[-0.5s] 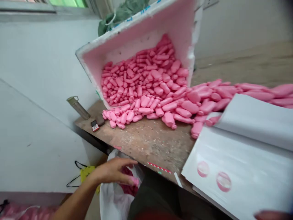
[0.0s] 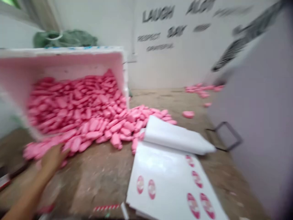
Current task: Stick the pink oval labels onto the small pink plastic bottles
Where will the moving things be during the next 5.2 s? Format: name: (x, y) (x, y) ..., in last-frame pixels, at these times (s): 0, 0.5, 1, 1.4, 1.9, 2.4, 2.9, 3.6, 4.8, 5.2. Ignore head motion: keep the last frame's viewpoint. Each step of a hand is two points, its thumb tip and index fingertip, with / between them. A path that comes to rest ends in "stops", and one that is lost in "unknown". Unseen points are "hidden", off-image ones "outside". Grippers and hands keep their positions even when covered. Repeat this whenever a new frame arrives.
small pink plastic bottle: hidden (106, 146) (148, 159) (148, 159) (146, 159) (146, 159) (160, 174) (166, 181) (164, 181) (165, 184)
pink oval label: (152, 189) (152, 189) (152, 189) (152, 189) (152, 189) (153, 186) (164, 187) (164, 189) (164, 187) (161, 187)
small black tweezers: hidden (188, 188) (166, 186) (166, 186) (166, 186) (164, 185) hidden hidden hidden (184, 184)

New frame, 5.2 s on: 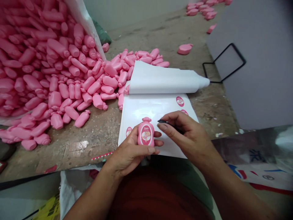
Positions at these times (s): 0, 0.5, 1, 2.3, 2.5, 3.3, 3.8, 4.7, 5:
small pink plastic bottle: (146, 134) (144, 141) hidden hidden hidden hidden hidden hidden hidden
small pink plastic bottle: (82, 119) (82, 119) (82, 119) (119, 115) (126, 111) (128, 113) (126, 113) (139, 130) (140, 132)
pink oval label: (146, 136) (145, 142) hidden hidden hidden hidden hidden hidden hidden
pink oval label: (129, 131) (129, 131) (129, 131) (129, 131) (129, 131) (129, 131) (129, 134) (140, 134) (140, 135)
small black tweezers: (170, 126) (162, 125) (153, 122) (147, 132) (147, 132) (146, 132) (145, 132) hidden hidden
left hand: (160, 149)/(152, 126) (157, 145)/(153, 130) (77, 144)/(81, 137) (123, 111)/(122, 109) (127, 107)/(128, 106) (131, 108)/(131, 106) (129, 108)/(129, 107) (128, 114)/(144, 118) (129, 116)/(145, 119)
right hand: (158, 123)/(160, 123) (150, 127)/(154, 125) (152, 126)/(151, 127) (142, 128)/(142, 131) (143, 128)/(143, 132) (140, 128)/(142, 132) (136, 130)/(144, 134) (144, 125)/(145, 123) (143, 125)/(145, 124)

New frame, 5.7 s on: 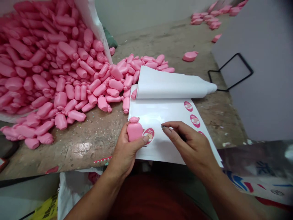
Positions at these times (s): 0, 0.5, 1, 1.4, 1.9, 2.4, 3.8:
small pink plastic bottle: (135, 131) (135, 132) (149, 142) (150, 142) (150, 141) (150, 142) (154, 156)
pink oval label: (148, 136) (162, 135) (153, 146) (153, 145) (152, 145) (152, 144) (154, 159)
left hand: (151, 134)/(138, 120) (145, 127)/(139, 122) (139, 122)/(155, 127) (141, 124)/(155, 128) (140, 124)/(154, 126) (140, 125)/(154, 125) (168, 172)/(161, 142)
right hand: (163, 129)/(160, 128) (163, 133)/(166, 140) (154, 142)/(162, 146) (154, 141)/(161, 145) (153, 141)/(161, 145) (153, 141)/(161, 145) (153, 150)/(161, 139)

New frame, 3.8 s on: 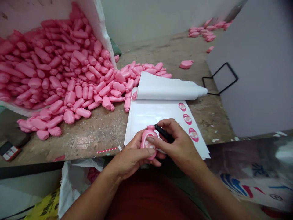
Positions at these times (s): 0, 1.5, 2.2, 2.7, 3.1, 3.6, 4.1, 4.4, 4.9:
small pink plastic bottle: (83, 112) hidden (174, 120) stops
small black tweezers: (163, 133) (195, 129) (196, 138) (192, 137) (196, 138) stops
right hand: (148, 137)/(156, 129) (187, 126)/(186, 126) (190, 133)/(187, 135) (187, 131)/(185, 136) (191, 132)/(189, 136) stops

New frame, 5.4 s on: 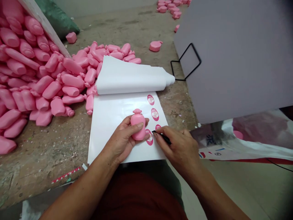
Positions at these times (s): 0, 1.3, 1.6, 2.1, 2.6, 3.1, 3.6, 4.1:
small pink plastic bottle: (138, 125) (138, 133) (121, 139) (115, 137) (118, 138) (121, 142) stops
pink oval label: (149, 137) (154, 147) (139, 155) (133, 147) (137, 152) (130, 150) (125, 149) (123, 148)
left hand: (144, 123)/(141, 117) (138, 122)/(139, 118) (138, 144)/(127, 125) (132, 140)/(121, 126) (134, 141)/(124, 127) (111, 127)/(124, 126) (108, 125)/(128, 126) (109, 124)/(127, 126)
right hand: (156, 131)/(156, 136) (161, 135)/(167, 142) (145, 143)/(151, 147) (144, 146)/(153, 153) (141, 144)/(150, 152) (135, 145)/(139, 146) (129, 145)/(136, 148) (128, 144)/(135, 147)

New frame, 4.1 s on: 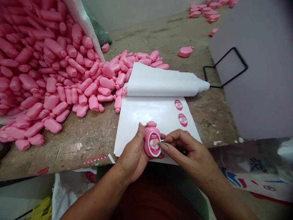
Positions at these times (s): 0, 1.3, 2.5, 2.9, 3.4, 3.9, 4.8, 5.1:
small pink plastic bottle: (152, 139) (152, 138) (51, 206) hidden hidden hidden hidden hidden
small pink plastic bottle: (53, 126) (53, 126) (53, 126) (44, 124) (147, 125) (178, 151) stops
small black tweezers: hidden (173, 146) hidden hidden (215, 145) (204, 141) stops
left hand: (141, 121)/(157, 126) (163, 136)/(158, 128) (60, 183)/(65, 169) (58, 117)/(49, 114) (157, 127)/(154, 120) (183, 151)/(189, 142) (182, 152)/(186, 142) (181, 152)/(185, 142)
right hand: (159, 142)/(164, 147) (163, 142)/(162, 140) unknown

